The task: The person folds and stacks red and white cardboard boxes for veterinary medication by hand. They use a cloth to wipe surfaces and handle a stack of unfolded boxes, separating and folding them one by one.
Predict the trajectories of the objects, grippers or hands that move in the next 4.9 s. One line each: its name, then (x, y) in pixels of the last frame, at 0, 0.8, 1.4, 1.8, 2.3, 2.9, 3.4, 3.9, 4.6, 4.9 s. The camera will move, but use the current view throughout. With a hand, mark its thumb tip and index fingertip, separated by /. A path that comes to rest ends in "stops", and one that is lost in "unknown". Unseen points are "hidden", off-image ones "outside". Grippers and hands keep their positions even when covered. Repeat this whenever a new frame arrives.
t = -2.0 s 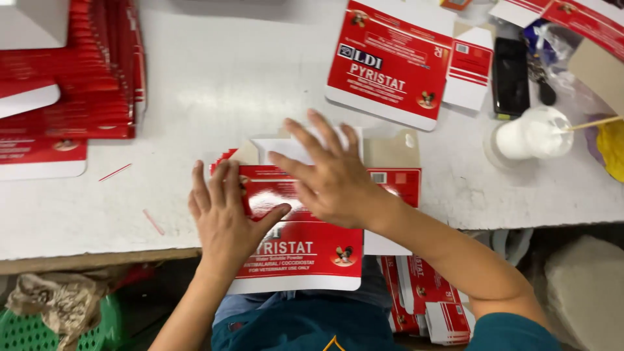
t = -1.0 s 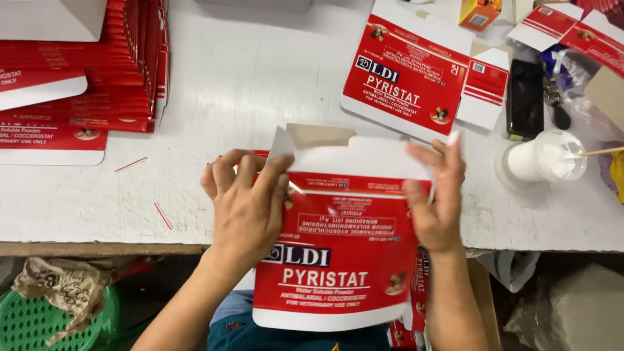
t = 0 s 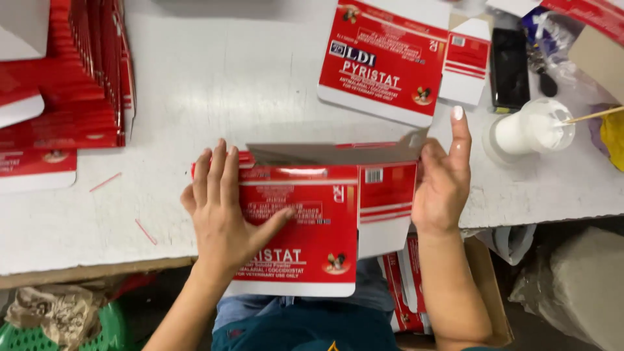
red and white Pyristat carton: (304, 219) (285, 207) (285, 207) hidden hidden hidden hidden hidden hidden hidden
red and white Pyristat carton: (395, 56) (390, 54) (270, 133) (279, 233) (292, 214) (306, 214) (297, 213) (304, 214) (303, 215) (289, 215)
left hand: (290, 209)/(231, 152) (287, 197)/(298, 164) (266, 189)/(266, 162) (178, 185)/(194, 176) (229, 187)/(196, 152) (277, 214)/(232, 163) (273, 219)/(226, 163) (279, 216)/(233, 169) (279, 212)/(226, 166) (250, 201)/(206, 171)
right hand: (430, 148)/(455, 109) (434, 55)/(498, 26) (435, 138)/(507, 62) (401, 168)/(426, 113) (390, 181)/(422, 121) (506, 132)/(532, 122) (529, 139)/(543, 129) (418, 161)/(405, 148) (291, 185)/(269, 173) (370, 160)/(406, 118)

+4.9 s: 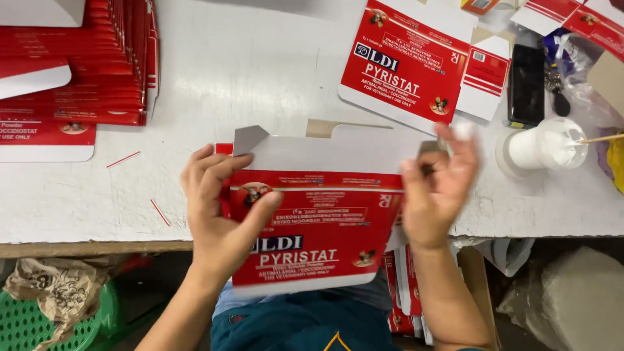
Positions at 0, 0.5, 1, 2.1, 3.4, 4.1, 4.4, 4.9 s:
red and white Pyristat carton: (317, 213) (326, 230) (317, 219) (316, 222) hidden hidden hidden hidden
red and white Pyristat carton: (417, 63) (417, 63) (417, 63) (421, 66) (298, 235) (326, 209) stops
left hand: (282, 196)/(241, 161) (267, 181)/(271, 178) (309, 200)/(265, 147) (317, 196)/(268, 135) (198, 161)/(213, 139) (296, 198)/(259, 152) (298, 203)/(254, 157) (294, 197)/(250, 155)
right hand: (400, 166)/(446, 127) (422, 164)/(448, 126) (357, 205)/(357, 188) (474, 69)/(549, 47) (428, 178)/(468, 134) (419, 175)/(461, 136) (423, 173)/(443, 150) (277, 182)/(263, 145)

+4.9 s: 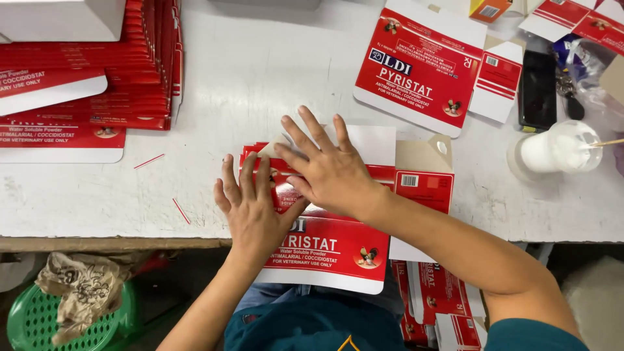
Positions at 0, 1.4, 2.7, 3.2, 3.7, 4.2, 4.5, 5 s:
red and white Pyristat carton: (336, 210) (320, 215) (321, 218) (321, 218) hidden hidden hidden hidden
red and white Pyristat carton: (431, 68) (431, 68) (427, 68) (453, 55) (316, 222) (328, 198) (340, 200) (342, 205)
left hand: (305, 199)/(264, 159) (310, 199)/(263, 146) (324, 204)/(337, 170) (326, 206)/(323, 168) (220, 162)/(238, 145) (268, 157)/(243, 129) (307, 200)/(264, 145) (309, 202)/(266, 148)
right hand: (289, 185)/(276, 149) (340, 145)/(344, 112) (478, 67)/(547, 48) (575, 95)/(570, 69) (437, 182)/(475, 134) (423, 173)/(467, 119) (495, 164)/(568, 140) (536, 146)/(571, 131)

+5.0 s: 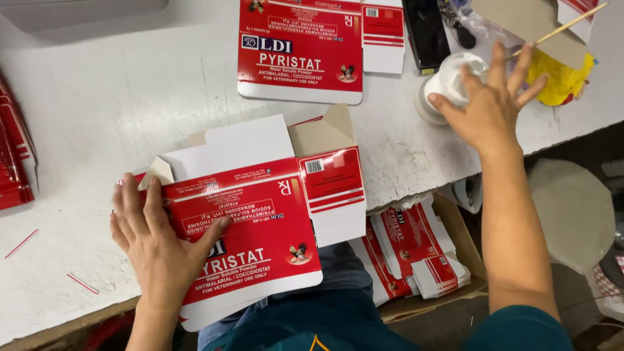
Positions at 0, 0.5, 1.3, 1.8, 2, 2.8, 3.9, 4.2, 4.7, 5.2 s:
red and white Pyristat carton: (258, 214) (259, 209) (241, 221) (215, 234) (174, 255) (223, 239) (226, 227) (218, 229) stops
left hand: (224, 222)/(150, 181) (225, 224)/(155, 182) (226, 219)/(146, 185) (221, 223)/(140, 197) (174, 227)/(126, 209) (173, 205)/(143, 176) (221, 198)/(143, 159) (230, 199)/(187, 158) (262, 206)/(242, 167) (242, 195)/(230, 162)
right hand: (433, 99)/(461, 75) (464, 107)/(470, 92) (240, 215)/(209, 172) (237, 204)/(213, 171) (308, 159)/(335, 114) (263, 141)/(239, 104) (314, 134)/(332, 95) (360, 50)/(400, 5) (363, 34)/outside (402, 23)/outside

